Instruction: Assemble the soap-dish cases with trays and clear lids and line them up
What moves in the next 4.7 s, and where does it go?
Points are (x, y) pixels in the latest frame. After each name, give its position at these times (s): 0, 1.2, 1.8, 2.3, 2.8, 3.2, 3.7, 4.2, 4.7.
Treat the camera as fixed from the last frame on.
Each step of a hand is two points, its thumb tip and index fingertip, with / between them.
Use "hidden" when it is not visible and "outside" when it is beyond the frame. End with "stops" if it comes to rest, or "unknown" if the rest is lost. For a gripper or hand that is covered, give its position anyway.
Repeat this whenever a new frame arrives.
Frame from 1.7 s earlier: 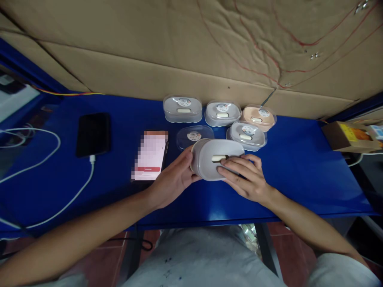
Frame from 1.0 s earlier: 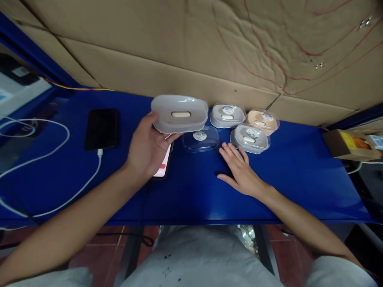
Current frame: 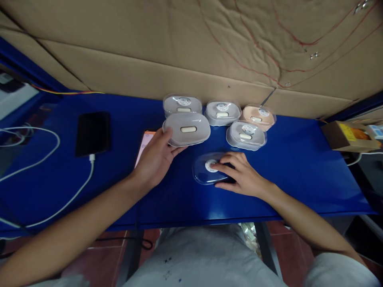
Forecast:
grey soap dish with cream base: (187, 129) (214, 162) (202, 139) (198, 136) stops
clear lid with sticker: (212, 167) (216, 160) (203, 135) (198, 132) stops
grey slotted soap tray: (246, 136) (246, 136) (246, 136) (245, 136) (232, 165) (216, 193) (214, 182) (235, 159) (234, 158)
clear lid with sticker: (247, 132) (247, 132) (247, 132) (245, 132) (233, 162) (241, 143) (241, 137) stops
left hand: (175, 126)/(179, 126) (207, 166)/(208, 152) (193, 140)/(195, 135) (191, 150)/(181, 121) (207, 176)/(214, 152) (211, 215)/(223, 179) (214, 206)/(221, 162) (207, 201)/(217, 162) (203, 191)/(214, 167)
right hand: (216, 186)/(212, 167) (216, 185)/(219, 159) (218, 175)/(212, 158) (238, 151)/(240, 131) (237, 182)/(234, 153) (238, 157)/(241, 135) (218, 209)/(212, 183) (234, 177)/(236, 165) (233, 175)/(230, 159)

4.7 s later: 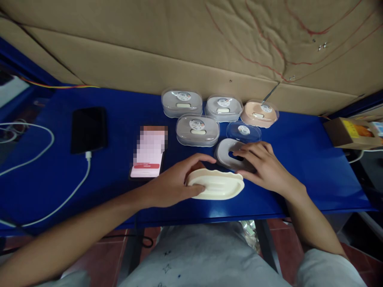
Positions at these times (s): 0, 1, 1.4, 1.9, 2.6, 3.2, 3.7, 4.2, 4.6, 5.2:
grey soap dish with cream base: (198, 132) (198, 132) (198, 132) (198, 132) (198, 132) (198, 132) (198, 132) (198, 132) (211, 126) (224, 110)
clear lid with sticker: (198, 128) (198, 128) (198, 128) (198, 128) (198, 128) (198, 128) (198, 128) (197, 129) (211, 122) (224, 105)
grey slotted soap tray: (236, 155) (214, 166) (211, 164) (211, 163) (215, 169) (235, 152) (209, 129) stops
clear lid with sticker: (244, 132) (244, 132) (244, 133) (238, 140) (216, 166) (236, 148) (208, 125) stops
cream soap dish base: (215, 184) (208, 179) hidden hidden hidden hidden hidden hidden hidden hidden
grey slotted soap tray: (224, 109) (224, 109) (224, 109) (224, 109) (224, 109) (224, 109) (222, 109) (231, 103) (257, 157) (254, 145)
clear lid with sticker: (224, 105) (224, 105) (224, 105) (224, 105) (224, 105) (224, 105) (222, 104) (232, 98) (261, 152) (256, 140)
left hand: (204, 189)/(215, 165) (201, 150)/(214, 158) (199, 152)/(209, 155) (195, 146)/(209, 150) (202, 152)/(217, 155) (210, 164)/(212, 158) (206, 159)/(209, 162) (199, 160)/(206, 149) (205, 154)/(217, 141) (219, 146)/(231, 130)
right hand: (235, 173)/(232, 156) (218, 189)/(210, 177) (239, 154)/(235, 133) (235, 156)/(237, 132) (218, 191)/(219, 161) (235, 172)/(233, 144) (229, 125)/(225, 101) (230, 122)/(229, 88) (256, 180)/(259, 137) (257, 166)/(259, 127)

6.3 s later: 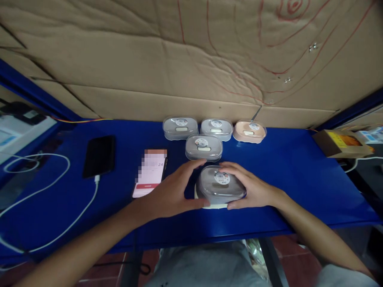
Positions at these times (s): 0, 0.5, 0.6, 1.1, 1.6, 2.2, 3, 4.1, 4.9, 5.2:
grey slotted soap tray: (203, 148) (203, 148) (203, 148) (203, 148) (203, 148) (203, 148) (203, 148) (198, 162) (202, 177) (204, 181)
clear lid with sticker: (203, 145) (203, 145) (203, 145) (203, 145) (203, 145) (203, 145) (203, 145) (197, 158) (210, 153) (210, 150)
grey slotted soap tray: (220, 186) (217, 190) (216, 191) (214, 190) (213, 191) (232, 170) (244, 176) stops
clear lid with sticker: (221, 181) (214, 183) (213, 185) (239, 164) (236, 149) stops
cream soap dish base: (214, 203) (213, 206) (214, 206) hidden hidden (218, 194) (218, 205) (244, 208) (247, 206) (247, 206)
left hand: (207, 202)/(206, 163) (209, 219)/(209, 166) (208, 217)/(210, 168) (206, 213)/(209, 169) (206, 211)/(211, 173) (205, 205)/(210, 173) (207, 218)/(211, 198) (194, 176)/(193, 160) (197, 195)/(195, 157) (200, 199)/(196, 161)
right hand: (227, 212)/(217, 171) (227, 213)/(216, 174) (224, 216)/(213, 177) (243, 180)/(237, 154) (233, 203)/(222, 171) (241, 186)/(230, 176) (222, 225)/(212, 204) (239, 211)/(222, 192) (214, 172)/(208, 150) (215, 164)/(211, 145)

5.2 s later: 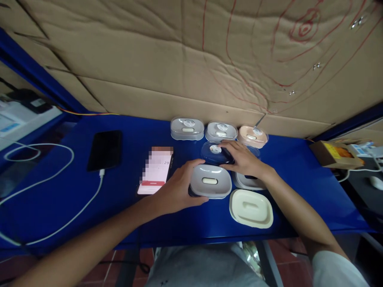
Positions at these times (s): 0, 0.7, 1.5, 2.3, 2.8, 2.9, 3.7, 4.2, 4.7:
grey slotted soap tray: (211, 181) (209, 178) (211, 174) (209, 174) (210, 175) (210, 175) (208, 177) (209, 175) (220, 157)
left hand: (204, 199)/(204, 162) (207, 196)/(202, 161) (207, 231)/(206, 227) (207, 233)/(218, 233) (204, 198)/(208, 202) (203, 195)/(208, 199) (199, 190)/(203, 162) (203, 188)/(202, 160) (205, 196)/(199, 164)
right hand: (220, 166)/(217, 148) (219, 189)/(210, 179) (218, 197)/(214, 178) (215, 188)/(213, 177) (232, 168)/(226, 165) (234, 169)/(229, 168) (224, 166)/(217, 151) (219, 183)/(213, 173) (232, 173)/(227, 167)

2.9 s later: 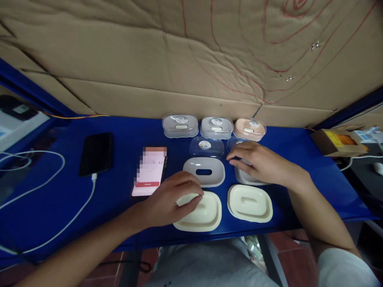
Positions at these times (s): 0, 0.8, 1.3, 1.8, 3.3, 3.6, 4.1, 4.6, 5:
grey slotted soap tray: (204, 172) (204, 174) (204, 172) (214, 153) (201, 164) (200, 166) (202, 174) (204, 181) (200, 175)
clear lid with sticker: (207, 147) (210, 148) (209, 145) (209, 145) (209, 145) (209, 145) (206, 147) (212, 149) (198, 170)
cream soap dish base: (198, 210) (198, 210) (198, 210) (198, 210) (198, 179) hidden hidden hidden hidden
left hand: (198, 193)/(202, 197) (195, 188)/(198, 159) (199, 185)/(197, 157) (200, 194)/(191, 162) (182, 157)/(187, 157) (183, 155)/(188, 157) (187, 162)/(197, 163) (191, 165)/(200, 170) (185, 158)/(192, 161)
right hand: (229, 164)/(224, 164) (221, 162)/(212, 147) (214, 180)/(208, 170) (227, 169)/(222, 163) (214, 178)/(204, 172) (213, 177)/(202, 175) (214, 163)/(206, 148) (217, 162)/(212, 148) (217, 176)/(207, 163)

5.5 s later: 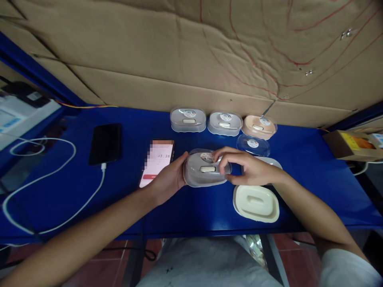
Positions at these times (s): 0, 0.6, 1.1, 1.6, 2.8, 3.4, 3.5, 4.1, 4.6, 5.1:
grey slotted soap tray: (207, 169) (209, 168) (207, 168) (207, 169) (203, 168) (205, 162) (205, 164) (204, 157) stops
clear lid with sticker: (208, 164) (210, 164) (209, 165) (208, 167) (203, 161) (205, 159) (205, 161) (204, 154) stops
grey slotted soap tray: (264, 167) (264, 167) (264, 167) (264, 167) (264, 167) (264, 167) (264, 167) (260, 170) (248, 169) (238, 173)
cream soap dish base: (256, 203) (256, 203) (256, 203) (256, 203) (256, 203) (256, 203) (256, 203) (256, 203) (242, 202) (223, 194)
left hand: (191, 152)/(201, 157) (193, 150)/(205, 155) (201, 164)/(201, 158) (200, 161)/(201, 159) (189, 150)/(197, 154) (196, 156)/(199, 152) (197, 158)/(197, 150) (201, 170)/(198, 146) (211, 211)/(228, 200) (210, 205)/(220, 188)
right hand: (226, 178)/(221, 177) (217, 183)/(207, 161) (217, 183)/(204, 160) (216, 185)/(204, 161) (217, 186)/(202, 157) (220, 179)/(207, 153) (220, 177)/(207, 153) (246, 168)/(236, 153) (242, 189)/(235, 176) (235, 187)/(229, 175)

